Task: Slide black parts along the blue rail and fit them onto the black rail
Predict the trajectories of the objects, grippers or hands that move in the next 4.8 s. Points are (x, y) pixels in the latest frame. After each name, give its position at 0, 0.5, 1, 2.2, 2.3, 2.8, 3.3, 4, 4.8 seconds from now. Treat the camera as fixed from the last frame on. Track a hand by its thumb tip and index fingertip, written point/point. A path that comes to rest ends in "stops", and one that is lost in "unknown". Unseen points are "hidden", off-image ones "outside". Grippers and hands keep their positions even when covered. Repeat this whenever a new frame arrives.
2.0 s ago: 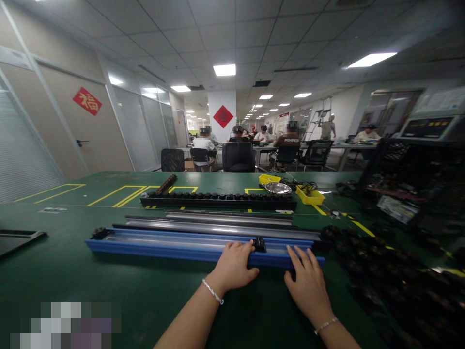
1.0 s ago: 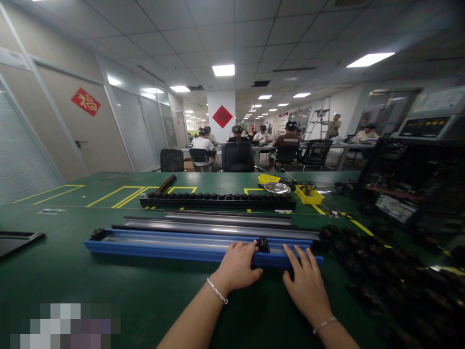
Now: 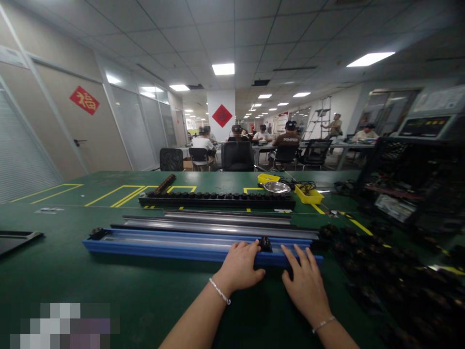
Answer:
small black plastic part: (265, 243) (266, 244) (268, 244) (272, 244) (272, 243) (273, 244) (275, 244) (279, 245) (283, 245)
left hand: (266, 273)/(262, 248) (266, 274)/(263, 249) (268, 274)/(265, 249) (272, 275)/(269, 251) (273, 275)/(269, 251) (274, 276)/(271, 251) (274, 279)/(272, 249) stops
right hand: (289, 269)/(284, 247) (288, 269)/(283, 247) (289, 269)/(282, 247) (290, 270)/(280, 250) (290, 270)/(280, 250) (290, 270)/(281, 253) (292, 269)/(283, 253) (297, 270)/(286, 252) (301, 271)/(290, 253)

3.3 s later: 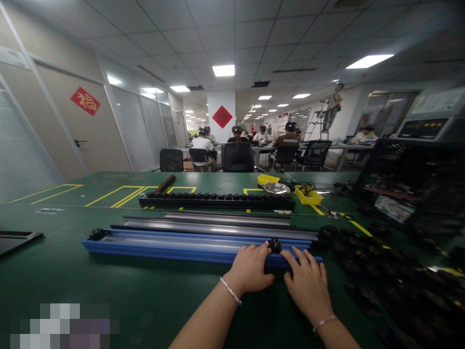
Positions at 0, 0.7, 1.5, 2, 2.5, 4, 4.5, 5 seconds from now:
small black plastic part: (275, 245) (279, 246) (282, 246) (286, 246) (291, 247) (305, 248) (311, 247) (314, 248)
left hand: (274, 279)/(272, 250) (275, 282)/(275, 249) (276, 281)/(274, 248) (276, 281)/(275, 248) (271, 276)/(272, 248) (250, 250)/(245, 236) stops
right hand: (292, 270)/(282, 254) (297, 271)/(286, 253) (301, 272)/(290, 254) (303, 271)/(294, 253) (308, 270)/(299, 254) (297, 245)/(305, 236) (303, 246)/(309, 237) (305, 246)/(312, 238)

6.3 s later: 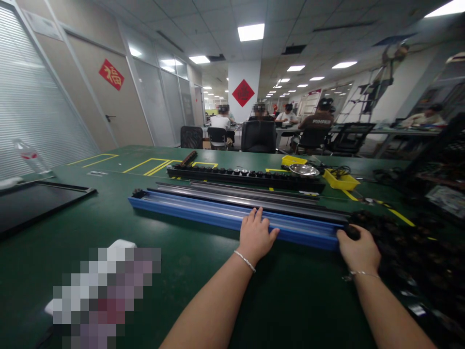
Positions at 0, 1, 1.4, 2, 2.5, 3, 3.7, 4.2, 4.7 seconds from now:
small black plastic part: (352, 232) (360, 235) (380, 239) (369, 231) hidden hidden hidden hidden hidden
left hand: (279, 230)/(268, 225) (278, 230)/(268, 226) (277, 230)/(268, 227) (277, 230)/(269, 226) (206, 190)/(206, 177) (152, 195)/(138, 190) (150, 193)/(138, 188) (153, 193)/(141, 188) (155, 194)/(144, 200)
right hand: (339, 230)/(348, 227) (348, 232)/(356, 230) (366, 237)/(376, 235) (365, 232)/(367, 224) (375, 235)/(372, 222) (337, 227)/(328, 221) (339, 228)/(332, 221) stops

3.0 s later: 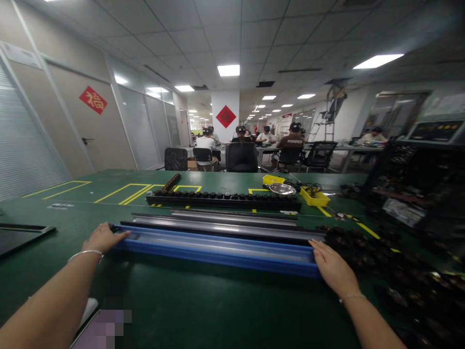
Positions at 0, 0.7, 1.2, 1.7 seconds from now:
left hand: (125, 229)/(108, 225) (122, 228)/(108, 223) (126, 227)/(112, 222) (128, 228)/(115, 236)

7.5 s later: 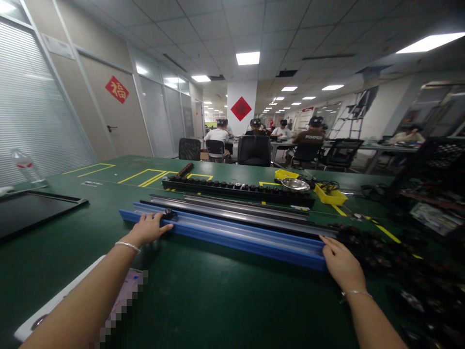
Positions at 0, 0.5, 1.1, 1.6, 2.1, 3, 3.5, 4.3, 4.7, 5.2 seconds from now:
small black plastic part: (169, 214) (171, 215) (171, 216) (174, 217) (175, 217) (179, 217) (180, 217) (184, 218) (186, 218) (189, 219)
left hand: (172, 224)/(160, 213) (176, 226)/(161, 214) (179, 219)/(162, 215) (178, 218)/(163, 216) (177, 219)/(165, 217) (183, 219)/(172, 217) (185, 218)/(174, 218) (189, 218)/(181, 218) (190, 218)/(183, 219) (194, 219)/(187, 219)

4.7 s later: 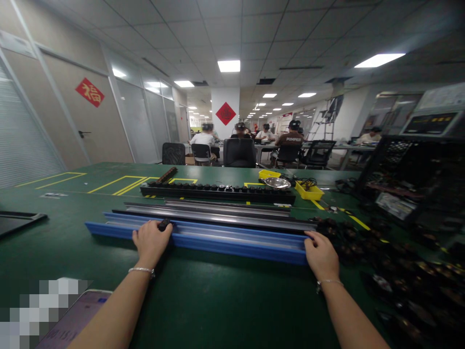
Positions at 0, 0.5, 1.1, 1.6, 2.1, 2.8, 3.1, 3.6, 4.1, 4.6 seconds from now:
small black plastic part: (164, 225) (168, 225) (171, 226) (176, 226) (179, 226) (183, 227) (186, 227) (193, 228) (194, 228) (197, 229)
left hand: (169, 224)/(162, 226) (173, 225)/(166, 226) (176, 225)/(169, 227) (181, 226)/(174, 227) (185, 226)/(178, 228) (188, 227)/(181, 230) (189, 228)/(183, 229) (192, 230)/(187, 229) (192, 230)/(189, 230) (193, 231)/(191, 231)

